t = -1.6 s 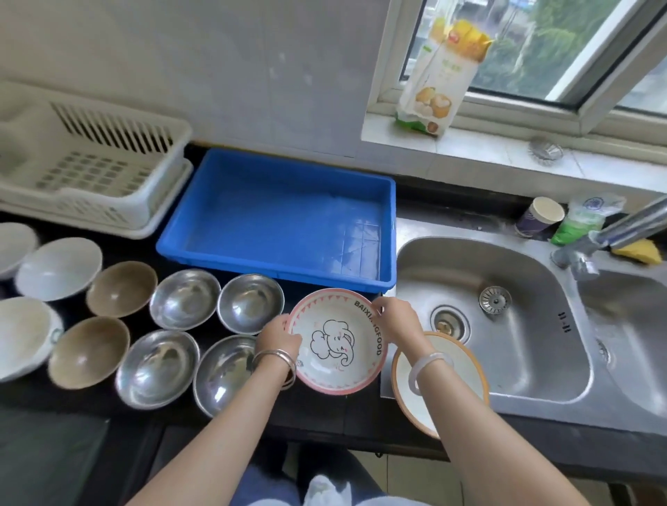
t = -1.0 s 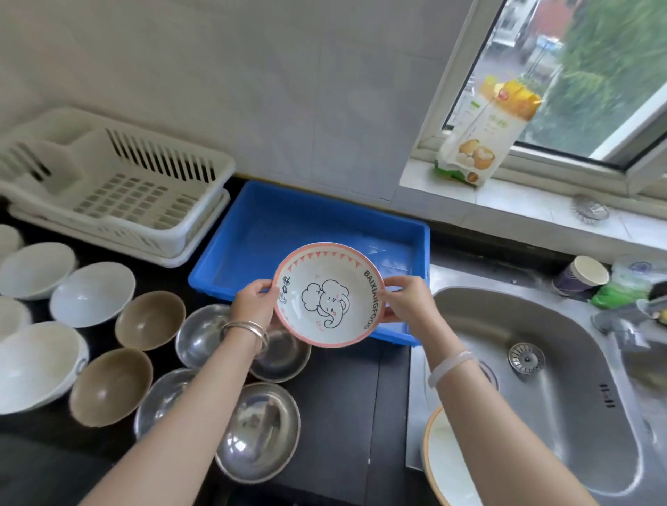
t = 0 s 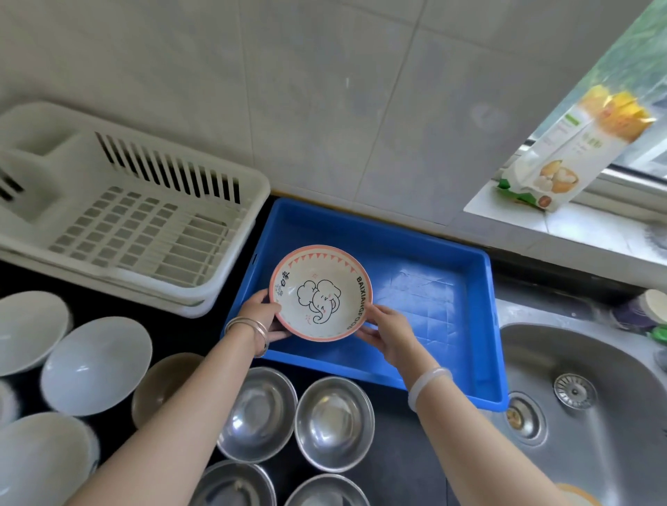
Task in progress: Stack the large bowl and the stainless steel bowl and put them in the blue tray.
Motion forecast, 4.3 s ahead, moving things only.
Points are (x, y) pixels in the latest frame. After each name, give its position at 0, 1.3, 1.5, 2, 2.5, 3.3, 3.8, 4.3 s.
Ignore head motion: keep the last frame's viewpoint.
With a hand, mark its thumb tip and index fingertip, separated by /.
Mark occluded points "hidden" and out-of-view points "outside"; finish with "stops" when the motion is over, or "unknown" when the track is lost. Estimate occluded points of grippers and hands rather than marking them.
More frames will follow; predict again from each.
pink-rimmed elephant bowl: (321, 293) (317, 257) (318, 282) stops
orange-rimmed cream bowl: (573, 498) (573, 498) (573, 498) (573, 498) outside (365, 301) (320, 248) (315, 250)
left hand: (281, 310)/(283, 290) (294, 291)/(293, 281) (331, 321)/(325, 304) outside/(511, 471) outside/(524, 486) (320, 304)/(318, 289) (280, 252)/(284, 235) (276, 258)/(283, 242)
right hand: (362, 305)/(354, 308) (360, 276)/(349, 276) (395, 305)/(383, 304) outside/(594, 492) outside (414, 304)/(410, 302) (365, 253)/(357, 253) (358, 252)/(351, 254)

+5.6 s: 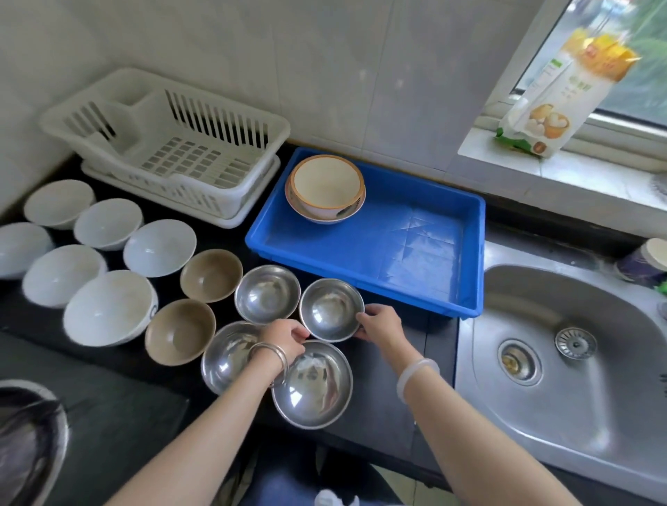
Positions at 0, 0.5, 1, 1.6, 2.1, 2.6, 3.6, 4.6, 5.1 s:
stainless steel bowl: (331, 310) (372, 310) (364, 338) (358, 335) (391, 254) (400, 227) (393, 200) stops
stainless steel bowl: (312, 384) (342, 357) (349, 342) (357, 346) (389, 264) (397, 236) (392, 208) stops
stainless steel bowl: (233, 357) (233, 357) (233, 357) (233, 357) (233, 357) hidden hidden (242, 359) (251, 357)
left hand: (298, 348)/(306, 336) (319, 333)/(321, 327) (324, 325)/(328, 318) (328, 327)/(330, 321) (357, 244)/(359, 241) (377, 223)/(376, 221) (374, 207)/(373, 211) (227, 359)/(221, 337) (218, 377)/(207, 356)
right hand: (360, 318)/(353, 317) (406, 321)/(396, 321) (397, 339)/(394, 340) (385, 342)/(385, 338) (421, 261)/(420, 261) (423, 231)/(422, 234) (415, 207)/(412, 212) (292, 300)/(297, 293) (300, 299)/(291, 293)

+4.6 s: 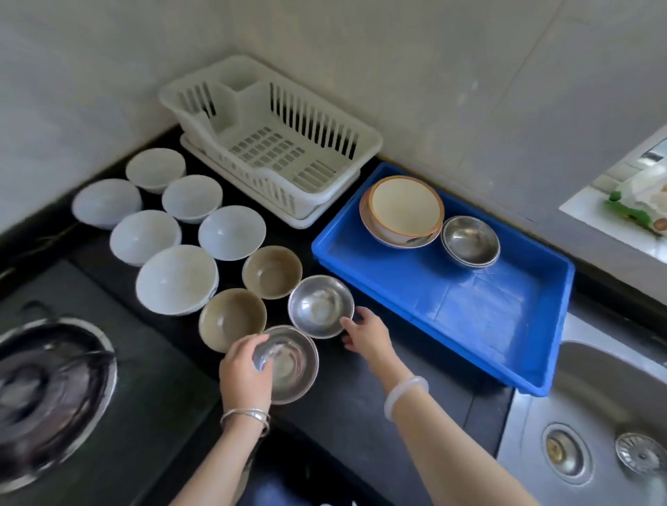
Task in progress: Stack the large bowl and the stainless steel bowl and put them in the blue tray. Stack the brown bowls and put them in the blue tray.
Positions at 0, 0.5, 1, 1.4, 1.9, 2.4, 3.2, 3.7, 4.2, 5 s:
stainless steel bowl: (321, 306) (325, 310) (328, 345) (330, 349) (369, 309) (475, 241) (475, 234) stops
stainless steel bowl: (281, 364) (290, 364) (323, 356) (330, 355) (368, 315) (472, 248) stops
brown bowl: (232, 319) (232, 319) (232, 319) (232, 319) (232, 319) (232, 319) (232, 319) (232, 319) (232, 319) (236, 334)
left hand: (269, 362)/(268, 338) (256, 376)/(250, 352) (281, 346)/(295, 343) (297, 352)/(300, 340) (336, 302)/(338, 297) (444, 235)/(449, 231) (455, 242)/(454, 228) (452, 252)/(442, 237) (322, 297)/(322, 283) (204, 355)/(203, 325)
right hand: (342, 318)/(347, 311) (353, 322)/(346, 313) (362, 343)/(356, 346) (359, 344)/(364, 334) (399, 313)/(391, 307) (503, 249)/(499, 248) (501, 243)/(498, 239) (512, 249)/(504, 248) (374, 290)/(362, 291) (294, 284)/(295, 277)

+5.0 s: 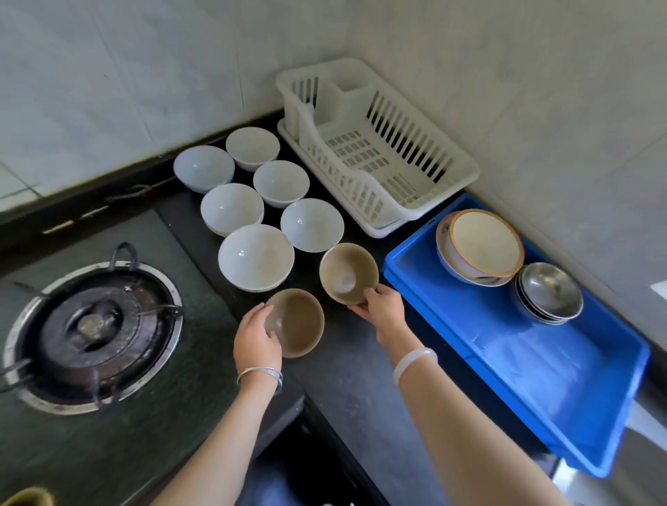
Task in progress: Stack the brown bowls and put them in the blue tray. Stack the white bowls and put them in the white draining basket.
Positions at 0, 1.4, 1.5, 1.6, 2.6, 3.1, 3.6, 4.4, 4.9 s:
brown bowl: (349, 273) (312, 317) (330, 308) (359, 298) (578, 360) (584, 340) (587, 337) stops
brown bowl: (293, 322) (311, 323) (328, 315) (356, 305) (568, 364) (575, 343) (580, 341) (586, 345) (586, 345)
left hand: (267, 335)/(271, 306) (281, 315)/(282, 309) (299, 304)/(303, 300) (328, 291)/(333, 289) (568, 359)/(560, 344) (571, 340)/(571, 333) (572, 339)/(572, 332) (367, 287)/(362, 266) (246, 280)/(224, 246)
right hand: (363, 290)/(362, 283) (338, 317)/(336, 306) (357, 310)/(353, 301) (386, 303)/(384, 294) (579, 387)/(579, 375) (589, 363)/(589, 356) (605, 361)/(600, 354) (409, 281)/(397, 285) (331, 245)/(334, 238)

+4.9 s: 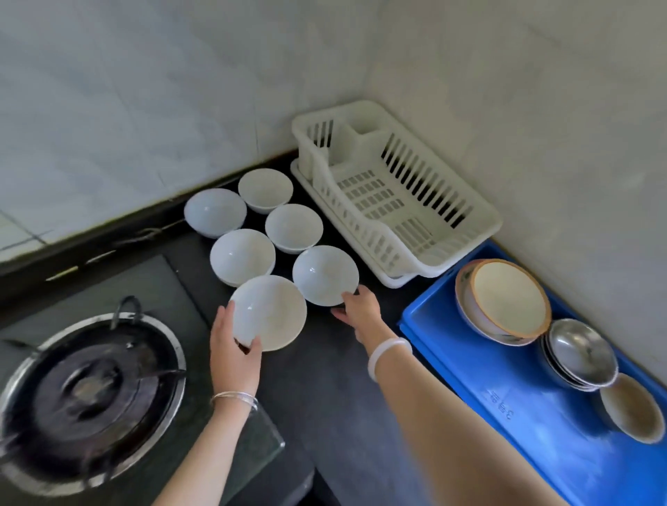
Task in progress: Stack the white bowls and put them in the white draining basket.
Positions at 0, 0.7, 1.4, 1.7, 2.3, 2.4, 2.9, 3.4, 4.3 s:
white bowl: (325, 275) (275, 303) (271, 312) (270, 314) (353, 179) (368, 164) (378, 171) (379, 169) (378, 164)
white bowl with printed side: (267, 312) (266, 324) (269, 319) (269, 319) (352, 188) (367, 173) (377, 181) (378, 179) (373, 177)
left hand: (254, 338)/(232, 302) (227, 324)/(234, 308) (239, 330)/(235, 313) (237, 329)/(236, 311) (316, 182)/(320, 168) (336, 168)/(339, 155) (352, 174)/(357, 171) (355, 171)/(361, 169) (306, 190)/(302, 181)
right hand: (344, 296)/(347, 287) (313, 305)/(305, 308) (299, 317)/(309, 301) (298, 319)/(293, 308) (381, 195)/(377, 189) (395, 178)/(392, 174) (398, 181)/(396, 182) (400, 172)/(397, 181) (346, 183)/(339, 187)

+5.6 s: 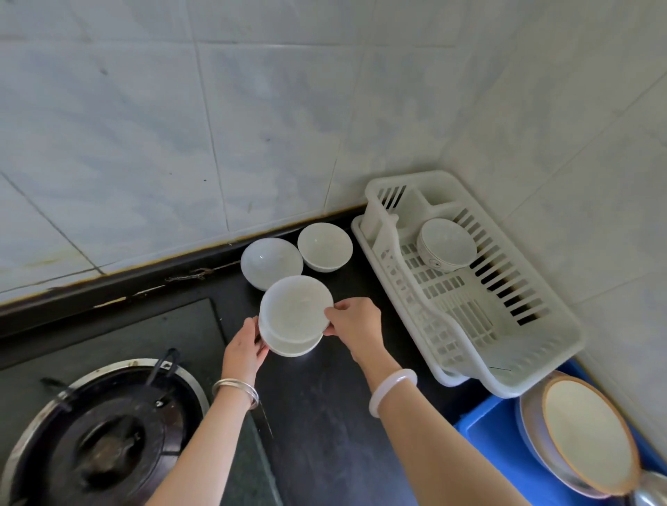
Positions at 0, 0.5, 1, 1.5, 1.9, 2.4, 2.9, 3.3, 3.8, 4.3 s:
white bowl: (297, 308) (294, 317) (322, 304) (480, 275) (491, 303) (489, 307) (493, 307) (502, 309) stops
white bowl: (290, 330) (293, 330) (319, 317) (471, 288) (481, 316) (478, 319) (480, 319) (493, 323) stops
left hand: (255, 320)/(267, 316) (268, 330)/(261, 313) (293, 307)/(292, 289) (453, 272)/(457, 256) (470, 298)/(475, 290) (471, 307)/(475, 296) (475, 297)/(485, 295) (419, 261)/(417, 252) (263, 280)/(247, 258) (251, 281)/(240, 261)
right hand: (327, 311)/(324, 312) (323, 323)/(322, 313) (354, 287)/(348, 294) (522, 264)/(512, 283) (530, 285)/(520, 308) (522, 296)/(516, 312) (529, 301)/(527, 303) (471, 269)/(461, 264) (341, 257)/(347, 265) (345, 257)/(342, 251)

